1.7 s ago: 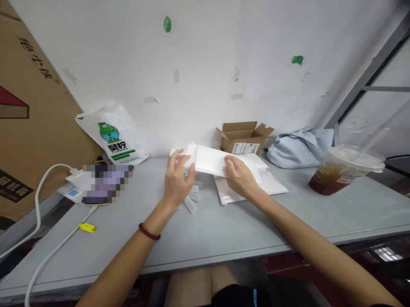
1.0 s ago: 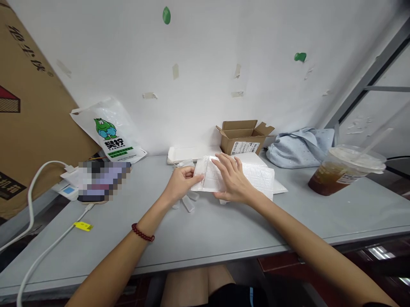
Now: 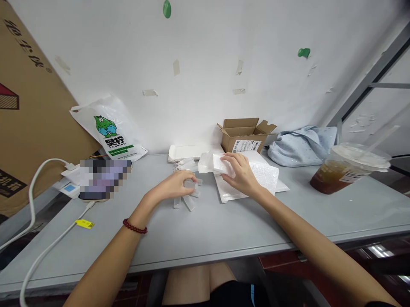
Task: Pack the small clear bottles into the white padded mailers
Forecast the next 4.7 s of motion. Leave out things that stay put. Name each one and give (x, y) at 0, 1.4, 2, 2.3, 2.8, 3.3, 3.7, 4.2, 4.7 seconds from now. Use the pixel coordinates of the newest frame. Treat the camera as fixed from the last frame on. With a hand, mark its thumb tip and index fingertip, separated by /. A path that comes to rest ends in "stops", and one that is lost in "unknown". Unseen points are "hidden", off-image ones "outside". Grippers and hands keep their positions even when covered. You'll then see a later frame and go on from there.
white padded mailer: (242, 172) (243, 174) (242, 175) (243, 176) (240, 176) (240, 177) (238, 180) (231, 174) (225, 173)
small clear bottle: (187, 164) (187, 164) (187, 164) (187, 162) (191, 164) (196, 167) (205, 173) hidden hidden
left hand: (194, 189)/(200, 186) (174, 167)/(174, 166) (179, 171)/(180, 171) (177, 161)/(176, 162) (185, 165)/(186, 167) (191, 167)/(194, 167) (206, 173)/(208, 172) (203, 171)/(202, 167) (199, 170)/(199, 168)
right hand: (224, 172)/(220, 161) (223, 172)/(224, 157) (222, 173)/(222, 157) (221, 175)/(220, 158) (220, 176)/(219, 160) (218, 179)/(216, 164) (216, 184)/(213, 166) (218, 182)/(214, 163) (219, 182)/(214, 162)

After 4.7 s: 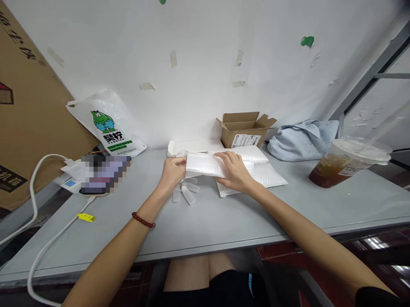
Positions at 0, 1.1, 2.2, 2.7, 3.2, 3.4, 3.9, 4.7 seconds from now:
white padded mailer: (224, 167) (229, 158) (224, 162) (224, 159) (224, 159) (223, 160) (214, 160) (228, 164)
small clear bottle: hidden (184, 157) (193, 157) hidden hidden hidden hidden hidden
left hand: (198, 164)/(198, 163) (172, 160)/(177, 158) (192, 157)/(190, 154) (190, 154)/(196, 157) (193, 158)/(198, 168) (196, 163)/(199, 172) (191, 165)/(190, 166) (203, 164)/(205, 167)
right hand: (218, 176)/(213, 156) (227, 164)/(225, 150) (222, 169)/(220, 155) (223, 167)/(222, 153) (224, 167)/(223, 152) (224, 168)/(221, 153) (228, 170)/(214, 155) (219, 167)/(207, 165)

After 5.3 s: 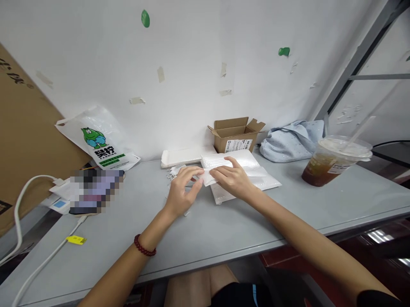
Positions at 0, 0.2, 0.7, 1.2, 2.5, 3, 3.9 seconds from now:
white padded mailer: (233, 171) (237, 169) (244, 174) (246, 178) (246, 182) stops
white padded mailer: (186, 155) (186, 155) (186, 155) (186, 155) (190, 152) (185, 149) (211, 162)
left hand: (201, 179)/(207, 174) (204, 181)/(210, 175) (217, 183)/(211, 173) (214, 187)/(215, 181) (168, 160)/(173, 159) (161, 152)/(165, 154) (178, 164)/(180, 160)
right hand: (219, 171)/(212, 177) (216, 168)/(215, 172) (215, 164)/(219, 169) (214, 171)/(215, 172) (215, 170)/(217, 171) (216, 168)/(214, 165) (223, 168)/(207, 161)

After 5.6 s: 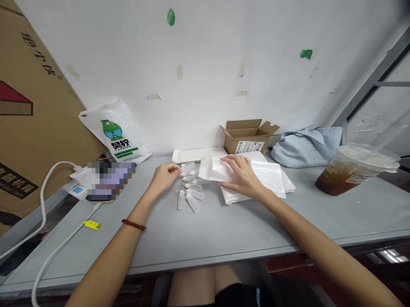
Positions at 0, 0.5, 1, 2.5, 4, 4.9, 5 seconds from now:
white padded mailer: (242, 173) (242, 174) (241, 175) (246, 174) (250, 176) (232, 167) (231, 167)
small clear bottle: (188, 168) (179, 159) (200, 167) hidden hidden hidden hidden
small clear bottle: hidden (189, 169) hidden (198, 163) (211, 174) hidden hidden
left hand: (181, 170)/(181, 173) (172, 158)/(172, 159) (198, 167)/(199, 168) (185, 164)/(190, 154) (210, 174)/(206, 175) (197, 163)/(196, 161) (198, 165)/(197, 162)
right hand: (219, 183)/(220, 161) (219, 182)/(219, 161) (218, 183)/(218, 163) (221, 176)/(223, 161) (221, 180)/(220, 168) (228, 180)/(226, 156) (230, 178)/(227, 157)

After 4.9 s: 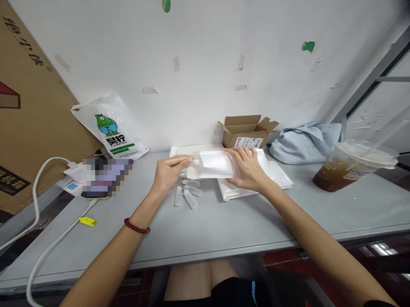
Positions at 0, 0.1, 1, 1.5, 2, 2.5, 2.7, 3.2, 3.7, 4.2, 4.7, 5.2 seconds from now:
white padded mailer: (229, 164) (229, 163) (235, 157) (235, 157) (235, 159) (229, 164) (229, 163) (226, 167) (225, 168) (226, 169) (235, 167) (232, 168)
small clear bottle: (190, 200) (190, 200) (190, 200) (190, 198) (187, 160) (198, 170) hidden hidden hidden hidden hidden hidden
left hand: (194, 160)/(193, 158) (195, 162)/(194, 158) (182, 191)/(183, 194) (183, 193)/(183, 198) (181, 162)/(178, 167) (199, 171)/(202, 169) (189, 162)/(191, 161) (204, 177)/(201, 175) (206, 177)/(206, 167) (208, 179)/(208, 172) (212, 179)/(205, 185) (205, 177)/(202, 181)
right hand: (226, 176)/(224, 152) (227, 175)/(224, 153) (235, 162)/(234, 147) (235, 164)/(233, 150) (233, 166)/(231, 150) (229, 172)/(222, 157) (229, 170)/(224, 155) (223, 174)/(214, 158) (223, 175)/(216, 159) (223, 177)/(211, 163) (214, 182)/(201, 174) (216, 180)/(205, 169)

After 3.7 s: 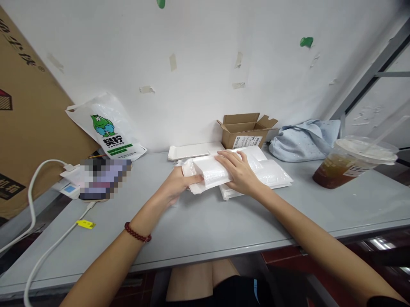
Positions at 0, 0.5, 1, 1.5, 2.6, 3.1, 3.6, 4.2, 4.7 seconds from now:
white padded mailer: (224, 168) (225, 169) (234, 166) (231, 168) (256, 139) (256, 148) (244, 152) stops
white padded mailer: (194, 151) (194, 151) (194, 151) (194, 151) (194, 151) (194, 151) (194, 151) (195, 150) (191, 143)
left hand: (206, 177)/(205, 166) (207, 178)/(207, 172) (211, 179)/(204, 185) (204, 177)/(201, 181) (214, 154)/(212, 163) (212, 154)/(213, 156) (179, 157)/(178, 155) (174, 157)/(176, 159) (163, 150)/(165, 151)
right hand: (222, 174)/(215, 158) (222, 176)/(210, 162) (214, 182)/(200, 174) (215, 180)/(204, 169) (227, 158)/(228, 146) (228, 164)/(229, 157) (234, 160)/(227, 156) (234, 159)/(230, 161) (227, 161)/(228, 161)

